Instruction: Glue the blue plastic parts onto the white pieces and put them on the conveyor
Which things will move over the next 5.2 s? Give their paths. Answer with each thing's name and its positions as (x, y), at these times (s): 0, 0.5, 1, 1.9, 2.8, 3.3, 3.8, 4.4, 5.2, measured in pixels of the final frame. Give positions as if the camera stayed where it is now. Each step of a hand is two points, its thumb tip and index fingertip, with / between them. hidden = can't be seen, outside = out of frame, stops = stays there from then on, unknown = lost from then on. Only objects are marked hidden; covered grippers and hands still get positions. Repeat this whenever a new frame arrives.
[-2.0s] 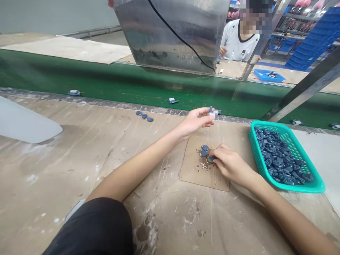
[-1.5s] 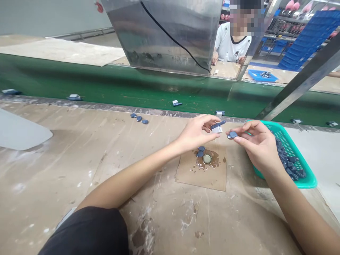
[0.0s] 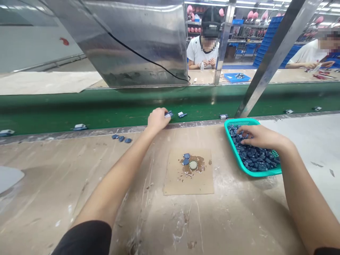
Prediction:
white and blue plastic piece: (168, 114) (248, 113) stops
white and blue plastic piece: (182, 114) (189, 113) (169, 129) (186, 139) (194, 153) (173, 122) (214, 114) stops
white and blue plastic piece: (80, 127) (80, 127) (80, 127) (80, 127) (80, 127) (80, 127) (135, 125) (113, 123) (174, 135)
small blue plastic part: hidden hidden (197, 154) (204, 136) (204, 152) (184, 121) hidden hidden hidden
small blue plastic part: hidden hidden hidden hidden hidden hidden hidden (192, 163) (211, 131)
left hand: (169, 118)/(169, 115) (189, 117)/(191, 113) (183, 134)/(184, 127) (196, 144)/(196, 135) (197, 154)/(200, 149) (182, 125)/(183, 121) (149, 125)/(152, 122) (165, 114)/(161, 111) (201, 137)/(203, 126)
right hand: (240, 140)/(236, 135) (246, 138)/(241, 140) (201, 157)/(194, 159) (205, 138)/(217, 131) (203, 151)/(199, 141) (241, 141)/(237, 136) (245, 143)/(241, 145) (196, 162)/(191, 166) (213, 133)/(224, 128)

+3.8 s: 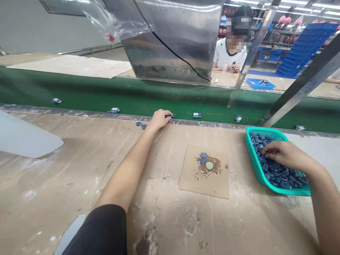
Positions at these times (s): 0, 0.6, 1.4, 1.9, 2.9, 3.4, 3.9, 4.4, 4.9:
white and blue plastic piece: (169, 115) (174, 110) (228, 132) (235, 139) (205, 115) (206, 118) stops
white and blue plastic piece: (114, 110) (114, 110) (114, 110) (114, 110) (114, 110) (169, 114) (193, 107) (197, 117) (201, 120)
small blue plastic part: hidden (211, 163) (240, 135) (235, 140) (200, 117) hidden hidden hidden hidden
small blue plastic part: hidden hidden hidden hidden hidden hidden (258, 141) (217, 160) (208, 164)
left hand: (170, 118)/(172, 116) (189, 110)/(186, 106) (227, 139)/(230, 128) (231, 145)/(234, 137) (198, 120)/(199, 114) (168, 114)/(170, 115) (191, 107)/(193, 103) (204, 121)/(207, 112) (212, 126)/(214, 120)
right hand: (268, 153)/(262, 155) (215, 163)/(210, 166) (244, 137)/(254, 135) (236, 144)/(249, 140) (267, 150)/(264, 148) (267, 146)/(264, 144) (259, 143)/(256, 137) (217, 162)/(212, 158) (215, 163)/(210, 166)

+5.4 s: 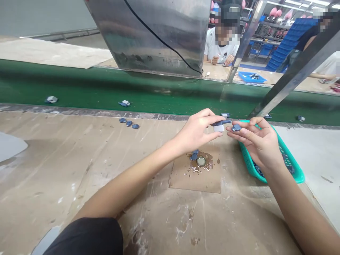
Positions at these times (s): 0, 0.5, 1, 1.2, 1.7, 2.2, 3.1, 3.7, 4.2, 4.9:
white and blue plastic piece: (220, 126) (227, 132) (236, 140) (241, 146) (242, 143) (258, 115) stops
white and blue plastic piece: (125, 103) (125, 103) (125, 103) (125, 103) (125, 103) (146, 102) (176, 99) (199, 112) (205, 115) (241, 128)
small blue plastic part: (236, 127) (232, 131) (241, 142) (247, 150) (242, 144) hidden hidden hidden hidden hidden
small blue plastic part: hidden hidden hidden hidden hidden hidden (271, 138) (205, 159) (205, 156) (235, 130)
left hand: (222, 134)/(226, 121) (228, 139)/(229, 125) (232, 143)/(244, 133) (238, 151)/(248, 141) (233, 143)/(241, 139) (178, 110)/(178, 102) (173, 97)/(174, 97) (206, 116)/(208, 107) (214, 122)/(213, 114) (228, 137)/(231, 128)
right hand: (240, 130)/(252, 126) (237, 133)/(250, 129) (245, 137)/(230, 131) (251, 147)/(231, 132) (246, 145)/(241, 127) (271, 148)/(261, 148) (269, 141)/(270, 136) (212, 160)/(203, 167) (211, 157)/(210, 161) (239, 133)/(253, 128)

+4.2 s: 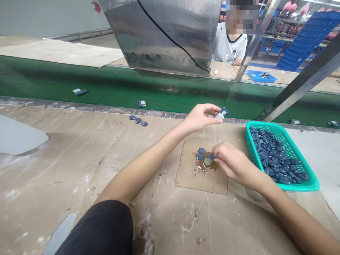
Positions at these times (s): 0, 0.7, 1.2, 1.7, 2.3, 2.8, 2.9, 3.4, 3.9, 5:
white and blue plastic piece: (221, 114) (239, 130) (242, 138) (217, 112) (286, 118) stops
white and blue plastic piece: (142, 103) (142, 103) (142, 103) (142, 103) (181, 108) (194, 102) (198, 102) (207, 111) (229, 119) (259, 138)
small blue plastic part: (212, 156) (246, 131) (251, 141) (212, 113) hidden hidden hidden hidden hidden hidden
small blue plastic part: hidden hidden hidden hidden hidden (256, 136) (248, 142) (207, 160) (239, 136) (245, 138)
left hand: (223, 122)/(221, 113) (237, 137)/(241, 128) (245, 142)/(252, 134) (208, 117)/(212, 113) (180, 112)/(181, 109) (192, 105)/(190, 97) (196, 106)/(194, 98) (212, 112)/(212, 106) (226, 125)/(227, 116) (239, 144)/(241, 137)
right hand: (219, 157)/(217, 161) (250, 134)/(265, 130) (255, 138)/(245, 127) (270, 138)/(266, 129) (274, 144)/(266, 142) (257, 139)/(254, 133) (249, 144)/(250, 141) (215, 161)/(208, 166) (242, 140)/(252, 136) (250, 137)/(260, 136)

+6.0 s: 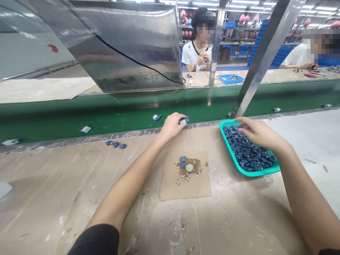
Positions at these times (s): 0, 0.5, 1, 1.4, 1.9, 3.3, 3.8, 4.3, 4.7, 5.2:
white and blue plastic piece: (157, 117) (162, 118) (174, 118) (175, 126) (181, 136) (196, 133) (176, 121) stops
white and blue plastic piece: (86, 129) (86, 129) (86, 129) (86, 129) (86, 129) (86, 129) (143, 124) (160, 122) (176, 127) (175, 133)
small blue plastic part: hidden (246, 137) (220, 139) (187, 167) (204, 140) (203, 133) hidden hidden hidden hidden
small blue plastic part: hidden hidden hidden hidden hidden hidden hidden hidden (209, 149) (188, 166)
left hand: (186, 124)/(188, 119) (164, 120)/(164, 116) (174, 120)/(176, 118) (183, 130)/(186, 125) (192, 139)/(196, 130) (194, 134)/(200, 128) (160, 123)/(161, 119) (162, 123)/(165, 116) (176, 125)/(179, 122) (183, 127)/(187, 127)
right hand: (238, 130)/(232, 123) (248, 140)/(243, 141) (221, 143)/(217, 139) (194, 165)/(187, 170) (206, 142)/(213, 136) (219, 135)/(217, 124) (250, 136)/(244, 135) (246, 133)/(241, 132) (211, 153)/(206, 149) (194, 165)/(186, 167)

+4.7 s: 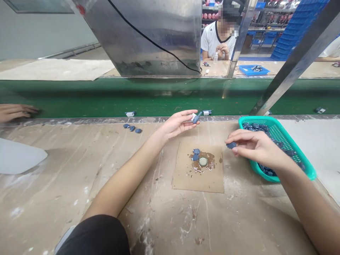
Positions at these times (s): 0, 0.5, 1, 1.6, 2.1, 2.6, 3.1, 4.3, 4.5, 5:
white and blue plastic piece: (195, 118) (187, 126) (193, 130) (213, 139) (212, 141) (222, 155) (177, 115) (178, 110) stops
white and blue plastic piece: (130, 114) (130, 114) (130, 114) (130, 114) (130, 114) (130, 114) (130, 114) (195, 115) (199, 118) (212, 134)
small blue plastic part: (231, 145) (204, 159) (219, 140) (223, 137) (223, 140) (233, 154) (179, 116) hidden hidden hidden
small blue plastic part: hidden hidden hidden hidden hidden hidden hidden (208, 155) (202, 161) (230, 133)
left hand: (193, 116)/(197, 112) (202, 119)/(206, 118) (209, 134)/(211, 124) (221, 145)/(221, 132) (222, 144)/(223, 132) (231, 155)/(233, 145) (178, 120)/(181, 115) (197, 117)/(198, 116) (204, 123)/(204, 119) (217, 143)/(215, 134)
right hand: (233, 150)/(226, 145) (209, 160)/(201, 160) (222, 143)/(226, 139) (225, 140)/(236, 137) (225, 143)/(236, 140) (235, 150)/(227, 136) (257, 130)/(253, 126) (213, 155)/(210, 153) (209, 161)/(200, 164) (234, 135)/(244, 129)

